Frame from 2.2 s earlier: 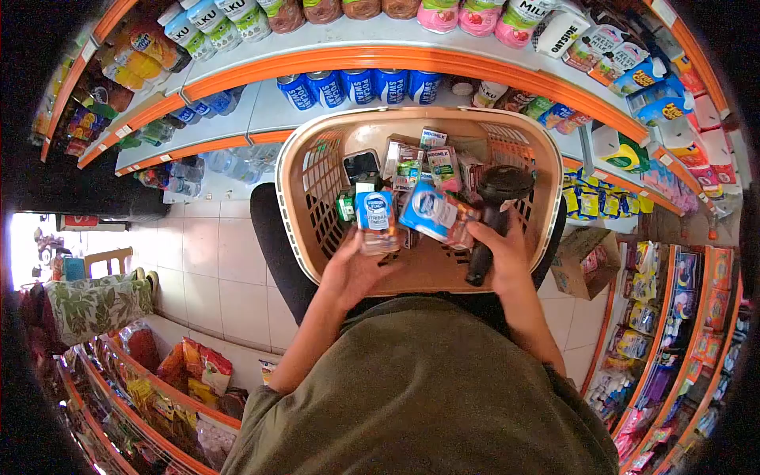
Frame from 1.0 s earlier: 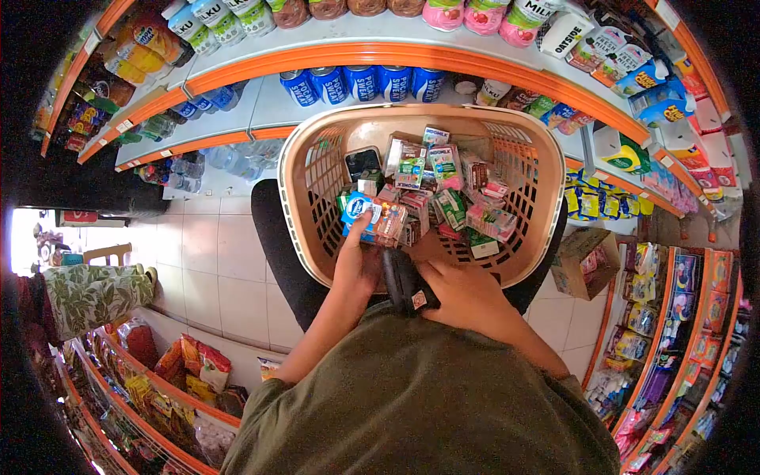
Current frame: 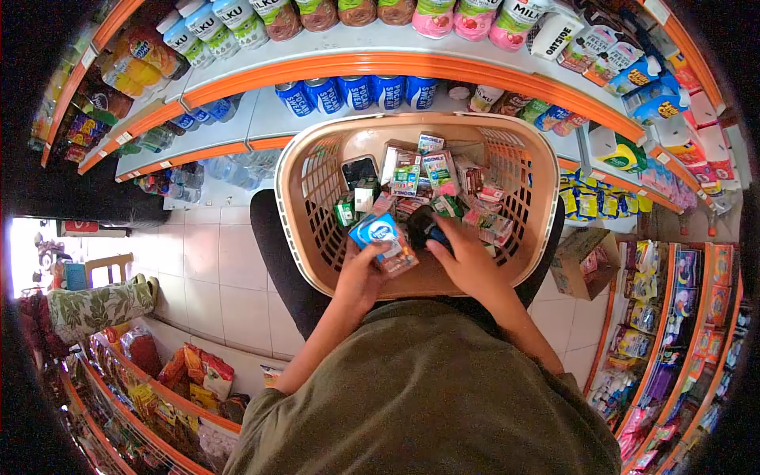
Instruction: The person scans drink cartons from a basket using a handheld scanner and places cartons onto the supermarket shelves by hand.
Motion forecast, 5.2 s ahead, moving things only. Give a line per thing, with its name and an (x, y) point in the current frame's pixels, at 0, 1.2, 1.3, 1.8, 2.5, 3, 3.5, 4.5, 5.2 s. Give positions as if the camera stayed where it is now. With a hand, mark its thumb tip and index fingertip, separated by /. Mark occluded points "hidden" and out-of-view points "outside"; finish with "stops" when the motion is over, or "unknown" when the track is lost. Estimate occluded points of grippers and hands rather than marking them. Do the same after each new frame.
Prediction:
black handheld barcode scanner: (425, 228) (445, 241) stops
bunch of blue and brown milk cartons: (384, 242) (468, 226) (539, 169) hidden hidden hidden hidden hidden hidden
left hand: (385, 245)/(381, 226) (436, 269)/(388, 178) (419, 255)/(369, 175) (322, 223)/(286, 192) (325, 223)/(293, 196) stops
right hand: (430, 245)/(439, 214) (480, 257)/(472, 170) (550, 208)/(562, 106) unknown

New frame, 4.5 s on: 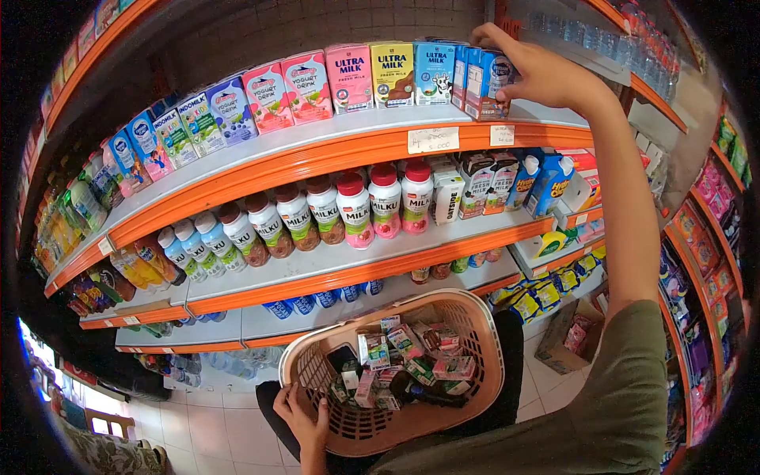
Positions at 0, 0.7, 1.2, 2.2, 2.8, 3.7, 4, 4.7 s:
black handheld barcode scanner: (422, 392) (422, 392) (422, 392) (405, 390) (470, 410) (471, 390) (454, 389) (453, 384)
bunch of blue and brown milk cartons: (489, 84) (469, 76) (464, 76) hidden hidden hidden hidden hidden
bunch of white Indomilk cartons: (374, 350) (374, 350) (374, 350) (374, 350) (373, 345) (377, 362) (389, 375) (396, 370)
left hand: (322, 399)/(295, 385) (322, 399)/(295, 385) (320, 400)/(296, 386) (385, 394)/(360, 380) (387, 357)/(351, 336) (363, 358)/(383, 345) (372, 384)/(390, 356) (385, 369)/(396, 356)
right hand: (503, 90)/(474, 38) (477, 78)/(452, 38) (461, 78)/(443, 33) (425, 401)/(420, 384) (492, 417)/(464, 419) (466, 415)/(459, 407) (442, 416)/(440, 405) (450, 409)/(465, 374)

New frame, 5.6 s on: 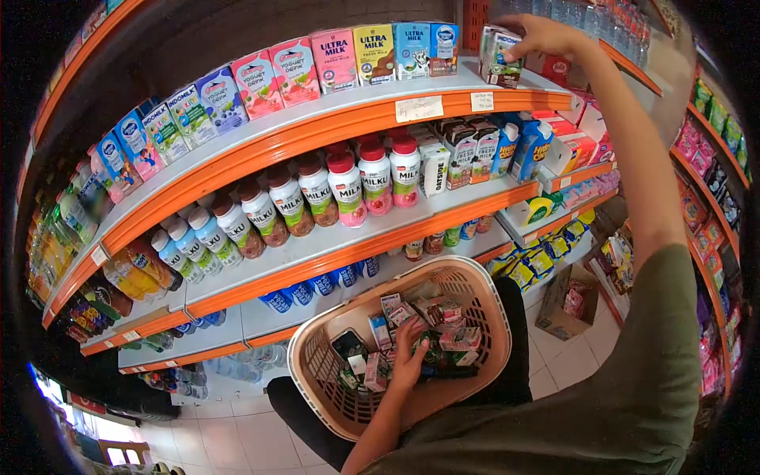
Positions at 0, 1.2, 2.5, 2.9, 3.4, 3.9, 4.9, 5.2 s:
black handheld barcode scanner: (445, 366) (445, 366) (445, 366) (445, 366) (445, 366) (445, 366) (422, 370) (418, 369)
single blue and brown milk carton: (380, 331) (380, 331) (352, 347) (362, 345) (345, 353) (347, 348) (338, 373) (349, 366)
left hand: (425, 339)/(416, 319) (357, 338)/(361, 335) (344, 349)/(352, 344) (357, 344)/(356, 341) (328, 350)/(347, 328) (334, 350)/(350, 330) (341, 359)/(362, 326) (324, 361)/(356, 328)
right hand: (512, 57)/(495, 19) (474, 54)/(469, 13) (387, 315)/(388, 286) (405, 314)/(404, 290) (385, 314)/(382, 306) (397, 343)/(385, 332) (435, 376)/(427, 361) (433, 384)/(427, 357)

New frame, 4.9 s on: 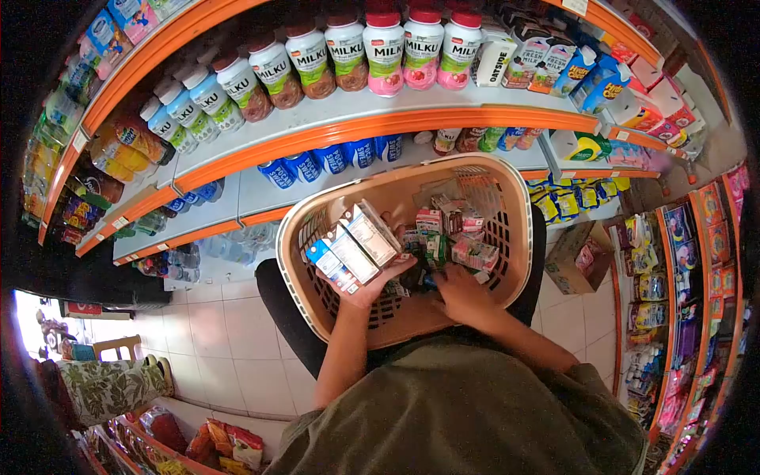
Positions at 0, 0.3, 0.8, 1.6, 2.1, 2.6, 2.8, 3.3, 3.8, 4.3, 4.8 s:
black handheld barcode scanner: (425, 279) (421, 278) (421, 292) (400, 296) (429, 303) (444, 296) stops
single blue and brown milk carton: (332, 266) (346, 260) (346, 246) (357, 243) (357, 248) (394, 268) (400, 258) (379, 248) stops
bunch of white Indomilk cartons: (365, 241) (377, 236) (375, 234) (391, 225) (390, 226) (422, 264) (432, 256) hidden hidden outside hidden
left hand: (339, 249)/(371, 214) (319, 249)/(363, 215) (332, 238)/(362, 218) (345, 238)/(375, 224) (339, 242)/(369, 221) (397, 270)/(406, 251) (382, 243)/(405, 240) (366, 242)/(387, 230) (372, 240)/(387, 233) (367, 238)/(382, 233) (367, 239)/(380, 231)
right hand: (439, 291)/(435, 271) (434, 299)/(435, 267) (450, 312)/(444, 278) (419, 327)/(413, 294) (444, 328)/(442, 290) (419, 258)/(422, 233) (435, 241)/(435, 226) unknown

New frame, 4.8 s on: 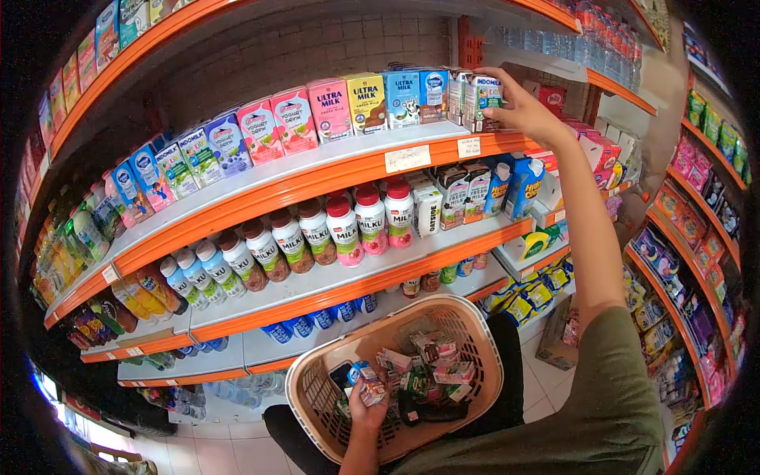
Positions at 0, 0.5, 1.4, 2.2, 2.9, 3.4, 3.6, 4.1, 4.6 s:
single blue and brown milk carton: (367, 382) (369, 381) (397, 379) (439, 99) (437, 96) (434, 99) stops
bunch of white Indomilk cartons: (482, 103) (464, 96) stops
left hand: (358, 378)/(367, 371) (361, 375)/(370, 370) (388, 378)/(387, 354) (397, 400)/(371, 379) (369, 409)/(355, 391) (381, 414)/(361, 393) (380, 411)/(356, 390) (379, 411)/(364, 392) (384, 414)/(354, 393)
right hand: (486, 112)/(476, 73) (463, 101)/(458, 60) (428, 185)/(421, 154) (453, 93)/(434, 60) (453, 106)/(433, 65) (452, 102)/(425, 63) (451, 101)/(426, 64) (443, 102)/(420, 64) (433, 103)/(407, 63)

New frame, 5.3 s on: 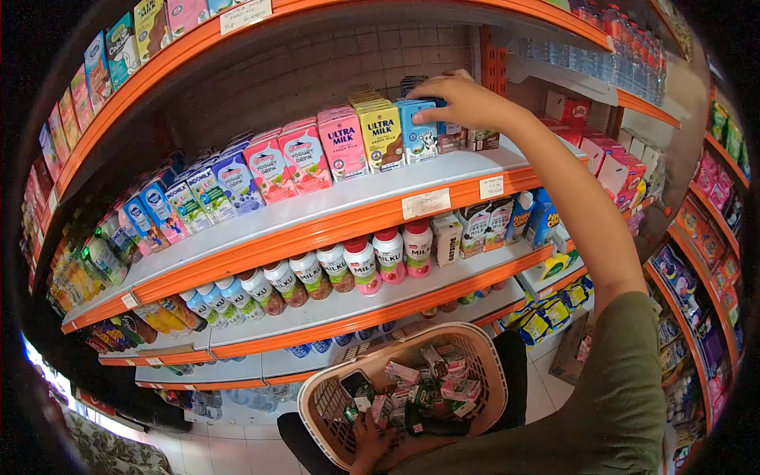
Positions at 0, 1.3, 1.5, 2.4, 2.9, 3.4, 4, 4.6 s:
bunch of white Indomilk cartons: (483, 138) (480, 123) stops
right hand: (416, 123)/(410, 100) (492, 72)/(458, 95) (474, 88)/(478, 73) (463, 44)/(449, 56) unknown

